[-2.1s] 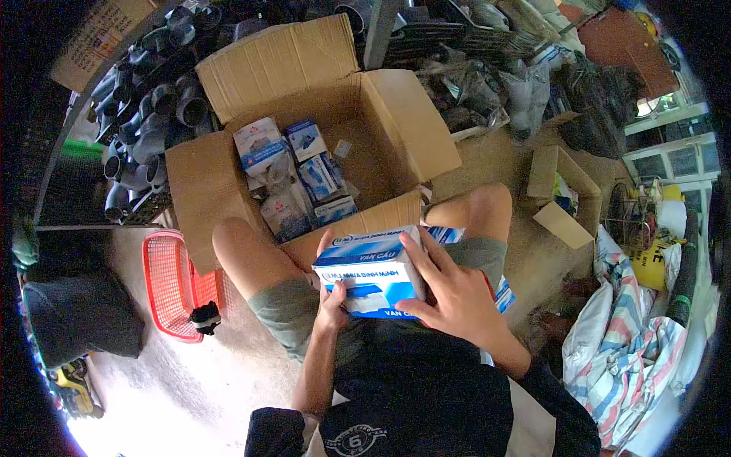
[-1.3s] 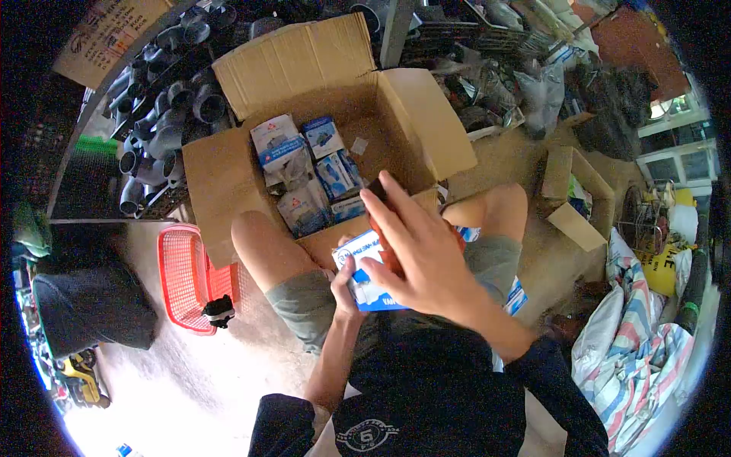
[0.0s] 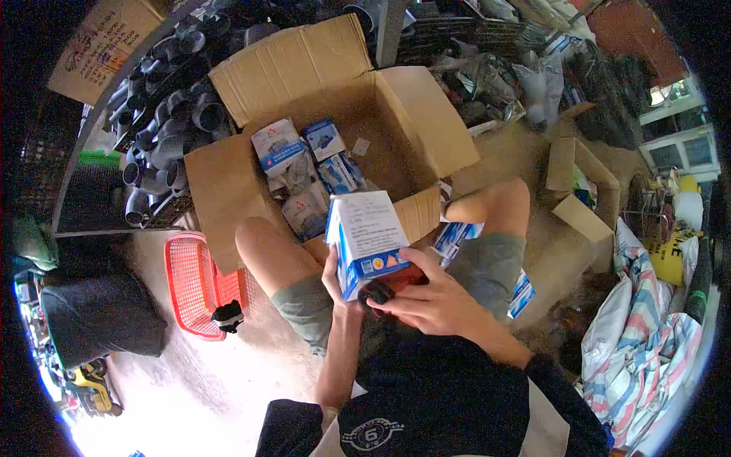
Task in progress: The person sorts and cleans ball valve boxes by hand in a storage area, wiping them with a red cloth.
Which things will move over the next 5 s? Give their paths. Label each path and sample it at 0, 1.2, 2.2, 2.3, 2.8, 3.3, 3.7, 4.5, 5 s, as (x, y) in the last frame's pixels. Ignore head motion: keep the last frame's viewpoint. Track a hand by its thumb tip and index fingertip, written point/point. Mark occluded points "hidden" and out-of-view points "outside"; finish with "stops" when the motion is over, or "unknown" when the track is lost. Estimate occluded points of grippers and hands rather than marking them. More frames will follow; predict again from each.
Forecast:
blue and white ball valve box: (365, 241) (392, 267) (389, 239) (383, 244) (372, 267) (384, 248) (388, 251) (530, 253) (539, 246)
red cloth with dark trim: (394, 286) (433, 234) (395, 262) (397, 258) (427, 295) (430, 240) (433, 274) (608, 241) (563, 246)
left hand: (329, 250)/(358, 227) (382, 274)/(368, 219) (335, 273)/(352, 246) (323, 260)/(348, 234) (324, 260)/(333, 228) (355, 242)/(373, 220) (346, 256)/(350, 234) (516, 282)/(513, 258) (514, 278)/(505, 232)
right hand: (401, 307)/(379, 302) (422, 271)/(419, 231) (348, 294)/(328, 266) (359, 286)/(342, 255) (430, 240)/(423, 215) (415, 296)/(395, 266) (438, 244)/(440, 209) (644, 239)/(629, 217) (533, 261)/(537, 236)

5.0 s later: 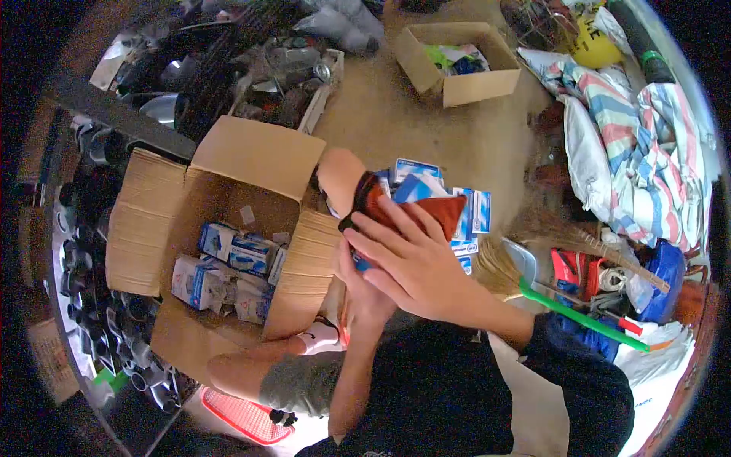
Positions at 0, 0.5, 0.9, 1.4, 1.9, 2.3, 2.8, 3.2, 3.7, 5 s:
blue and white ball valve box: (405, 206) (404, 207) (387, 221) (392, 246) (397, 233) (401, 241) (368, 236) (324, 293) (334, 337) (393, 210)
red cloth with dark trim: (405, 211) (396, 236) (423, 202) (465, 154) (463, 263) (446, 283) (455, 215) (368, 213) (341, 279) (451, 284)
left hand: (407, 259)/(349, 237) (409, 254)/(339, 231) (402, 256)/(355, 232) (385, 283)/(353, 251) (389, 277)/(363, 230) (414, 264)/(397, 199) (367, 241)/(340, 201) (273, 272)/(296, 241) (270, 310)/(290, 279) (381, 275)/(344, 245)
right hand: (372, 270)/(357, 239) (375, 300)/(353, 266) (437, 168)/(424, 157) (503, 142)/(459, 117) (446, 223)/(425, 191) (436, 246)/(405, 213) (472, 190)/(441, 175) (375, 279)/(334, 234) (324, 328)/(277, 300) (440, 259)/(439, 190)

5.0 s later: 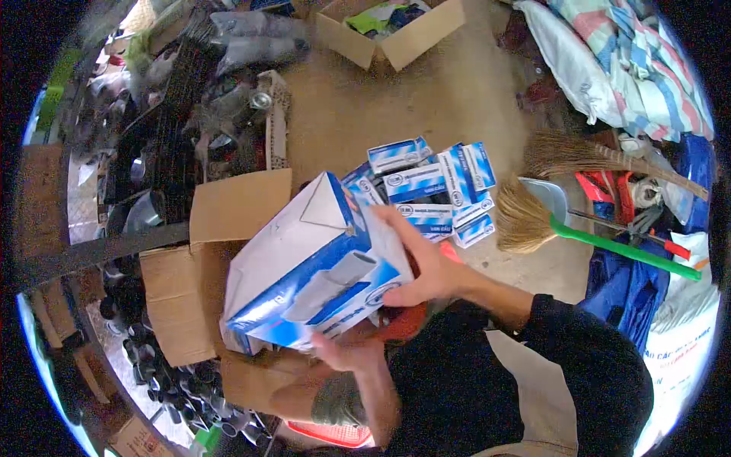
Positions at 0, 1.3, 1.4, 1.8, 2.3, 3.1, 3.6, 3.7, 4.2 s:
blue and white ball valve box: (318, 263) (491, 216) (520, 210) (523, 241) (488, 251) (480, 255) (481, 252) stops
red cloth with dark trim: (402, 320) (522, 282) (542, 268) (529, 273) (483, 276) (491, 269) (497, 267) (494, 270) (501, 268)
left hand: (324, 332)/(295, 306) (461, 278)/(413, 230) (443, 268)/(407, 228) (385, 263)/(381, 232) (393, 248)/(386, 225) (405, 240)/(397, 220) (399, 240)/(393, 221) unknown
right hand: (377, 300)/(368, 212) (512, 237)/(499, 216) (532, 225)/(526, 209) (529, 241)/(524, 246) (487, 248)/(489, 257) (492, 247)/(503, 240) (476, 258)/(494, 228) (471, 263)/(490, 230) (473, 262)/(485, 230)

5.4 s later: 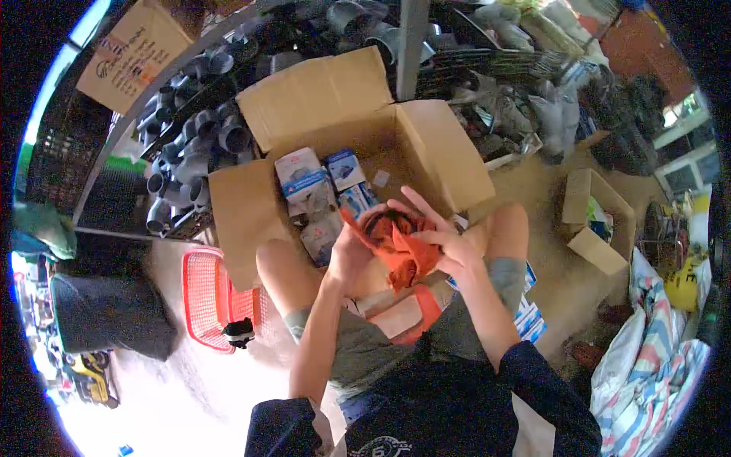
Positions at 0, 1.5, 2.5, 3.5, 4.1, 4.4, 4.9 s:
red cloth with dark trim: (400, 246) (379, 226) (408, 218) (403, 227) (404, 239) (415, 239) (415, 223)
left hand: (350, 215)/(382, 206) (376, 207)/(375, 203) (360, 211)/(362, 204) (370, 226)/(366, 200) (376, 249)/(374, 235) (368, 229)/(367, 226) (379, 225)/(375, 204)
right hand: (418, 236)/(408, 189) (398, 240)/(402, 225) (460, 220)/(458, 213) (448, 212)/(457, 181) (440, 242)/(436, 229) (454, 233)/(449, 225) (455, 212)/(450, 199)

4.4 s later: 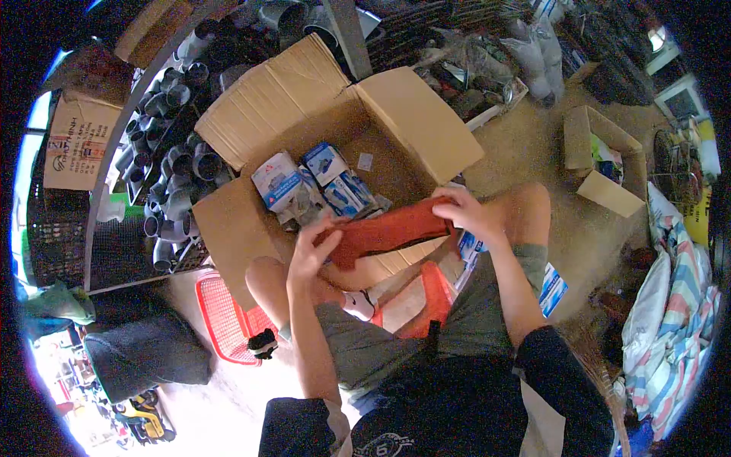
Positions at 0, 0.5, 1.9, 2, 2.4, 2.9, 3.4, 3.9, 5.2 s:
red cloth with dark trim: (391, 231) (389, 212) (365, 196) (371, 196) (368, 225) (372, 232) (394, 226) (403, 233) (384, 237)
blue and white ball valve box: (348, 195) (348, 195) (348, 195) (348, 195) (348, 195) (348, 195) (348, 195) (346, 191) (298, 216)
left hand: (337, 232)/(337, 227) (349, 224)/(343, 201) (346, 203)/(354, 186) (356, 207)/(354, 189) (338, 204)/(340, 202) (352, 202)/(361, 208) (362, 199)/(361, 197) (368, 203)/(365, 190) (282, 233)/(287, 225)
right hand: (433, 215)/(427, 205) (430, 190)/(423, 177) (387, 187)/(380, 183) (382, 190)/(380, 182) (369, 213)/(371, 201) (379, 208)/(369, 213) (394, 218)/(389, 229) (405, 235)/(405, 232) (386, 242)/(387, 237)

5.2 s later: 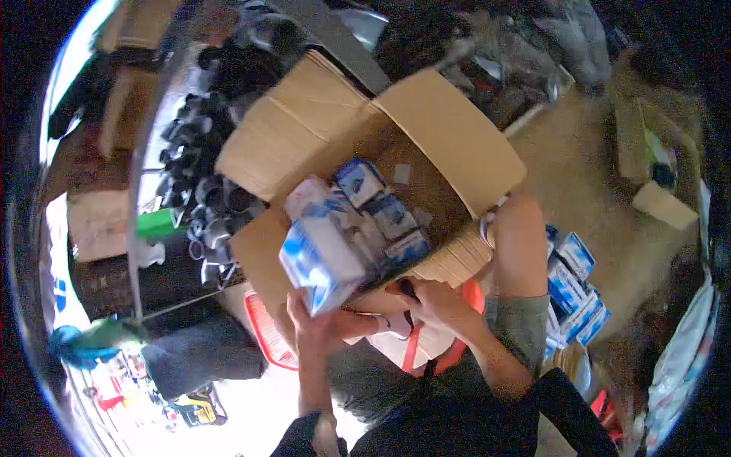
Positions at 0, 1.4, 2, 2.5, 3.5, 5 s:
red cloth with dark trim: (403, 290) (311, 451) (269, 449) (275, 438) (340, 441) outside
blue and white ball valve box: (321, 263) (330, 408) (320, 439) (326, 428) (303, 413) (285, 397)
left hand: (303, 287)/(309, 275) (314, 410)/(331, 393) (298, 437)/(313, 416) (304, 432)/(321, 411) (276, 427)/(295, 398) (277, 423)/(287, 395)
right hand: (404, 299)/(408, 288) (313, 456)/(294, 431) outside/(261, 440) (273, 440)/(249, 410) (346, 435)/(314, 400) outside

